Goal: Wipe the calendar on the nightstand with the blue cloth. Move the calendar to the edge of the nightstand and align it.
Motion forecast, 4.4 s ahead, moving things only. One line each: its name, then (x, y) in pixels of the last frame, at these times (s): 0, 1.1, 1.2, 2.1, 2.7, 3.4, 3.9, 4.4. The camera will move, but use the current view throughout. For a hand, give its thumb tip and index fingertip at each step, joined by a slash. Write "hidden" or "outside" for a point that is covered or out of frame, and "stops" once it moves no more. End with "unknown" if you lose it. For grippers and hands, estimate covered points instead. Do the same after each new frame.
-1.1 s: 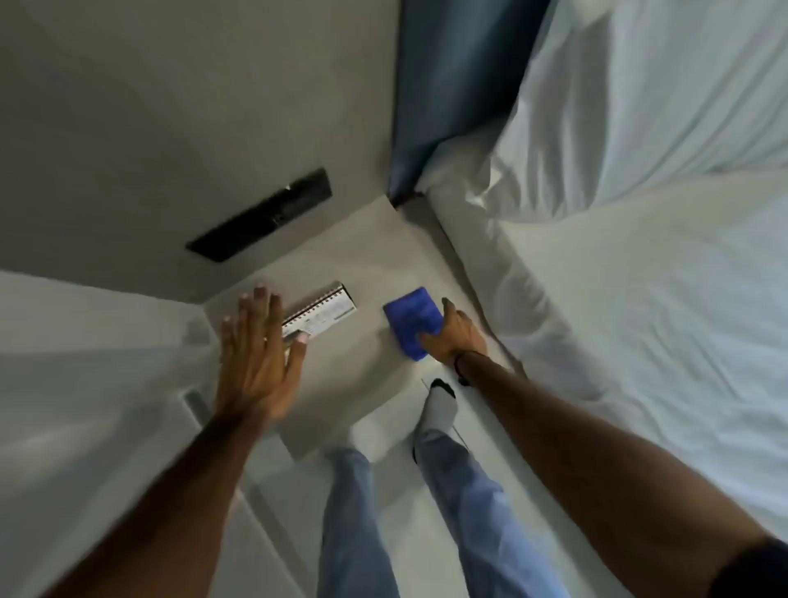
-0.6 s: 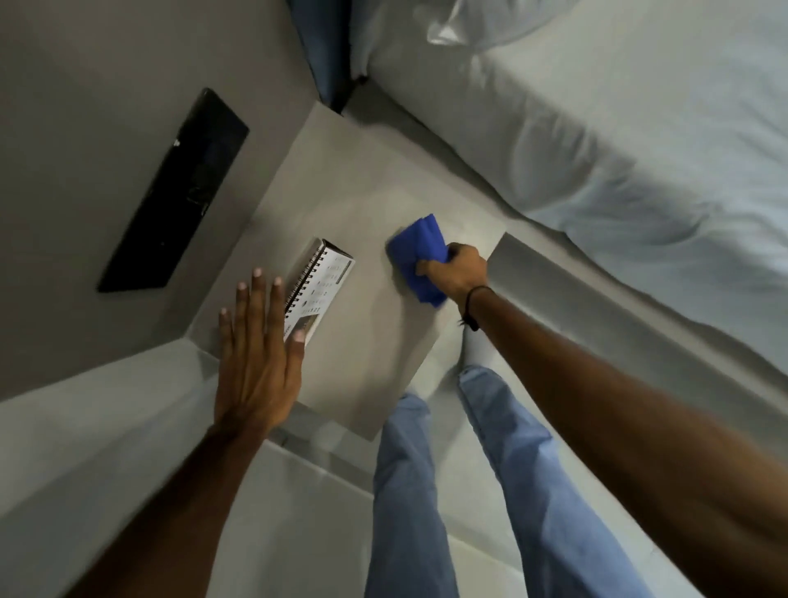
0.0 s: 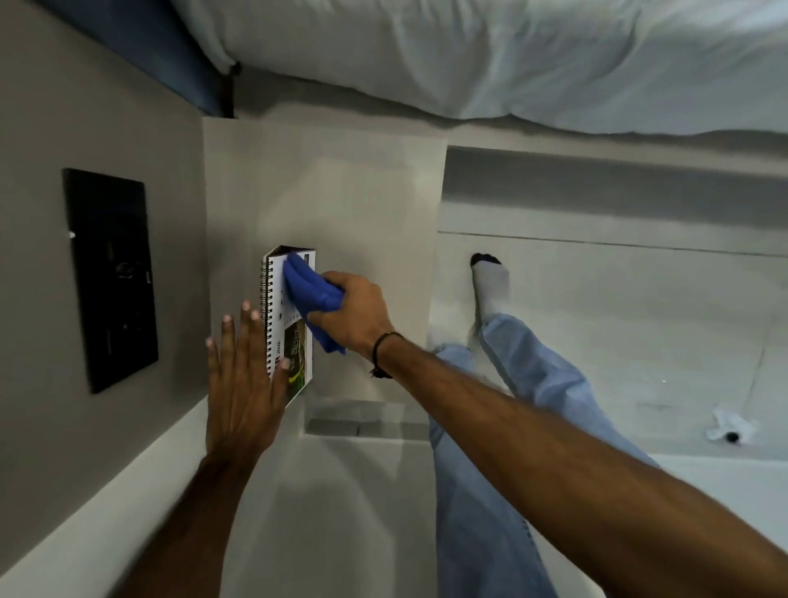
blue cloth: (313, 296) (299, 280) (303, 282) (302, 293) (331, 237) (375, 212) stops
spiral-bound desk calendar: (288, 323) (288, 323) (288, 323) (288, 323) (288, 323) (288, 323) (282, 336) (373, 359)
left hand: (282, 361)/(250, 315) (283, 360)/(253, 314) (282, 360)/(252, 313) (284, 361)/(250, 314) (307, 340)/(269, 310) (364, 276)/(358, 274) (267, 421)/(276, 407) (354, 439)/(358, 424)
right hand: (312, 317)/(315, 289) (299, 275)/(308, 273) (302, 283)/(314, 280) (292, 290)/(308, 282) (332, 238)/(331, 223) (373, 169)/(368, 167) (244, 265)/(269, 271) (359, 290)/(370, 286)

